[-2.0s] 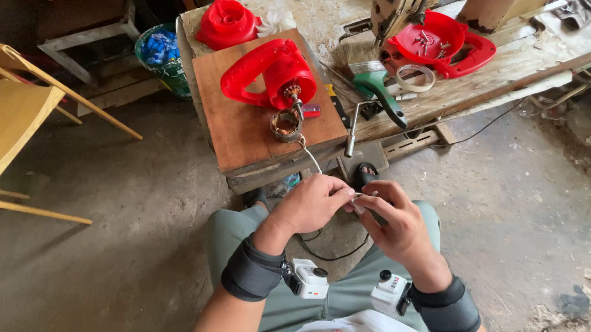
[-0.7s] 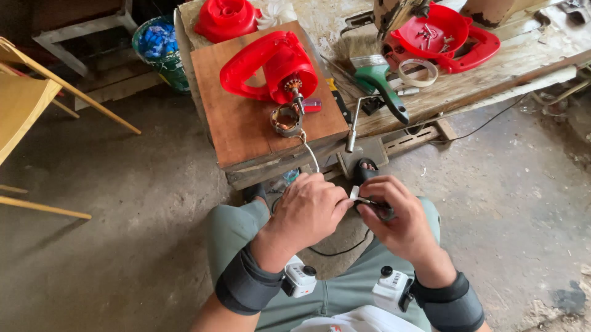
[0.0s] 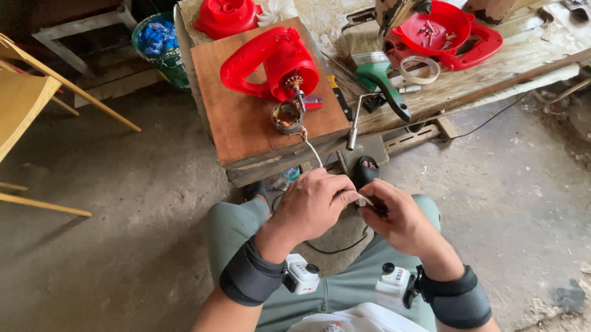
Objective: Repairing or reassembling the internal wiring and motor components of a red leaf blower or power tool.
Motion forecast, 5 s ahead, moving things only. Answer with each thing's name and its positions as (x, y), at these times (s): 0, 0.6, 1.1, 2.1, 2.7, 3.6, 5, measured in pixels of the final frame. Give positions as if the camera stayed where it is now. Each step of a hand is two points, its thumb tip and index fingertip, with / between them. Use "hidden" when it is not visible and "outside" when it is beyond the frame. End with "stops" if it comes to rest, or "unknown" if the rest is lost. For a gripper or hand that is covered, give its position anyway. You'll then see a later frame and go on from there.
red blower housing half with rotor: (275, 64) (275, 64) (275, 64) (275, 64) (275, 64) (275, 64) (235, 91)
metal stator ring with copper coils and white leads: (287, 117) (287, 117) (287, 117) (287, 117) (287, 117) (321, 157) (362, 159)
black power cord with taped end: (356, 243) (356, 241) (356, 241) (354, 237) (353, 232) (344, 235) (354, 228)
left hand: (358, 194)/(351, 194) (357, 199)/(354, 196) (359, 202)/(355, 199) (351, 198)/(342, 196) (307, 156)/(300, 141) (329, 173)/(310, 132) (193, 69)/(191, 78)
right hand: (362, 212)/(361, 202) (368, 198)/(365, 199) (368, 196)/(366, 208) (357, 202)/(358, 199) (363, 191)/(362, 190) (334, 181)/(345, 141) (357, 173)/(368, 144)

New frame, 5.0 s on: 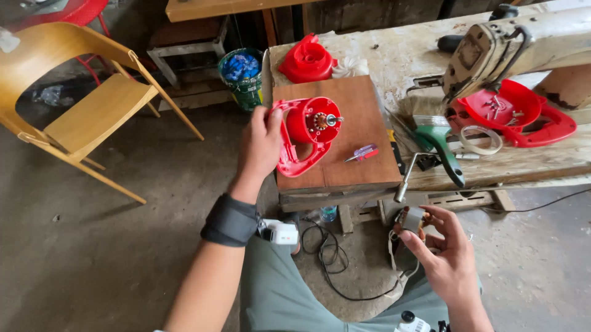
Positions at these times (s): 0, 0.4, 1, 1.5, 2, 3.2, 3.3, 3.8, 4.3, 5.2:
red blower housing half with rotor: (305, 132) (300, 157) (309, 161) (330, 165) stops
metal stator ring with copper coils and white leads: (413, 220) (362, 197) (384, 195) (396, 190) (387, 180) (366, 165) (369, 164) (371, 166) (361, 165) (359, 163)
black power cord with taped end: (392, 288) (380, 278) (374, 267) (366, 267) (376, 271) (369, 269) (369, 269) (373, 269) (370, 267) (367, 271)
left hand: (277, 110)/(272, 116) (265, 140)/(272, 152) (292, 155)/(287, 147) (315, 158)/(310, 143) (321, 156)/(316, 140) (325, 156)/(317, 142) (325, 156)/(317, 142) (325, 163)/(317, 148) stops
right hand: (405, 234)/(421, 208) (355, 217)/(352, 184) (379, 211)/(390, 181) (389, 211)/(413, 172) (379, 198)/(401, 163) (365, 188)/(376, 150) (368, 187)/(381, 149) (353, 175)/(379, 148) (353, 186)/(376, 149) (353, 183)/(366, 143)

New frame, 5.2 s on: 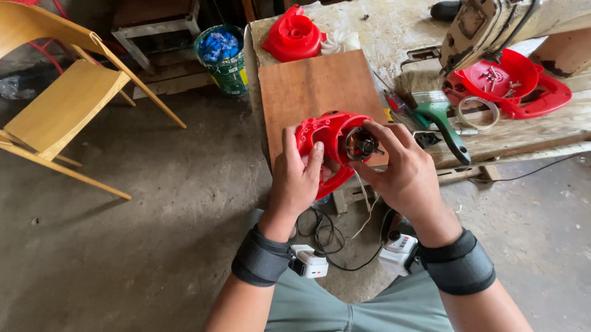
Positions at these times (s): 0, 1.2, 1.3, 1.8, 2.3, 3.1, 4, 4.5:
red blower housing half with rotor: (332, 149) (332, 150) (331, 151) (320, 139) (332, 136) stops
metal stator ring with copper coils and white leads: (360, 144) (356, 141) (354, 141) (335, 122) (334, 120) (326, 123) (322, 124) (318, 124)
black power cord with taped end: (375, 255) (370, 254) (373, 262) (386, 268) (387, 257) (382, 263) (377, 249) (375, 247)
left hand: (320, 143)/(311, 127) (322, 143)/(315, 126) (319, 140)/(312, 125) (304, 130)/(295, 121) (330, 147)/(318, 110) (353, 166)/(341, 124) (339, 186)/(333, 127) (355, 177)/(337, 128)
right hand: (355, 165)/(367, 121) (353, 156)/(367, 126) (350, 155)/(365, 128) (389, 174)/(390, 151) (427, 166)/(419, 157) (373, 187)/(374, 167) (382, 176)/(380, 155) (371, 177)/(372, 159)

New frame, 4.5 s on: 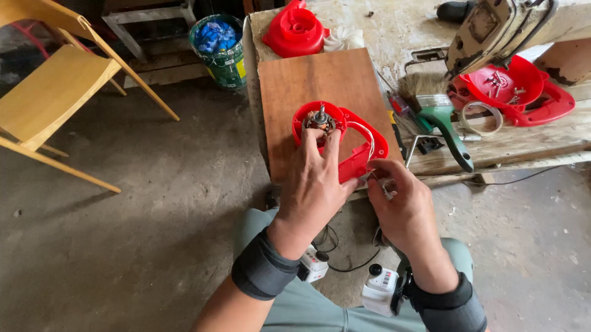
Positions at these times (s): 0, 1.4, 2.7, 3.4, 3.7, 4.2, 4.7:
metal stator ring with copper coils and white leads: (319, 124) (320, 127) (321, 135) (324, 140) stops
left hand: (357, 181)/(340, 130) (361, 172)/(367, 155) (332, 184)/(342, 153) (355, 192)/(371, 165) (356, 189)/(370, 163) (358, 190)/(369, 168) (353, 195)/(365, 171)
right hand: (373, 181)/(374, 163) (371, 196)/(367, 180) (370, 186)/(369, 175) (363, 199)/(374, 183) (384, 180)/(389, 160) (384, 144)/(370, 127) (383, 144)/(374, 125)

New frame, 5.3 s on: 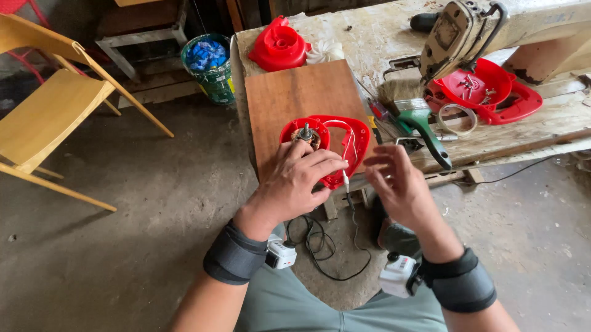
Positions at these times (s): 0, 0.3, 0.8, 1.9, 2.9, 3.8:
black power cord with taped end: (356, 240) (361, 247) (362, 251) (346, 279) (382, 248) (372, 243)
left hand: (327, 191)/(346, 165) (340, 180)/(350, 151) (308, 161)/(267, 123) (338, 187)/(346, 153) (321, 185)/(339, 166) (324, 189)/(340, 167)
right hand: (370, 171)/(375, 152) (358, 190)/(359, 185) (354, 193)/(353, 178) (349, 199)/(345, 172) (368, 173)/(355, 149) (365, 181)/(354, 163)

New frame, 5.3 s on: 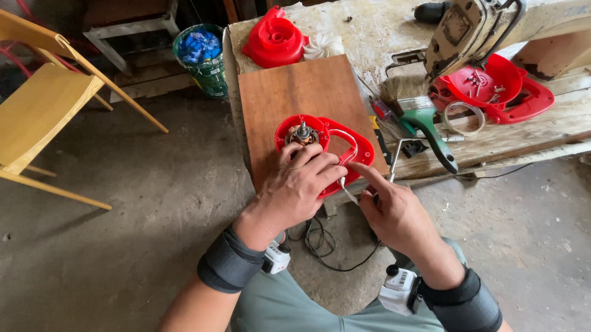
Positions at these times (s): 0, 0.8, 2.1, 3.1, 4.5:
red blower housing half with rotor: (323, 149) (316, 151) (306, 133) stops
metal stator ring with copper coils and white leads: (302, 136) (300, 128) (301, 114) stops
black power cord with taped end: (373, 251) (378, 255) (363, 266) (352, 251) (337, 259)
small black switch: (413, 148) (413, 148) (413, 148) (407, 155) (343, 208)
left hand: (323, 195)/(345, 169) (294, 196)/(322, 171) (347, 195)/(349, 192) (347, 191)/(351, 198) (331, 213)/(332, 201)
right hand: (363, 196)/(354, 162) (393, 195)/(388, 174) (364, 213)/(356, 204) (402, 163)/(411, 150) (349, 222)/(354, 197)

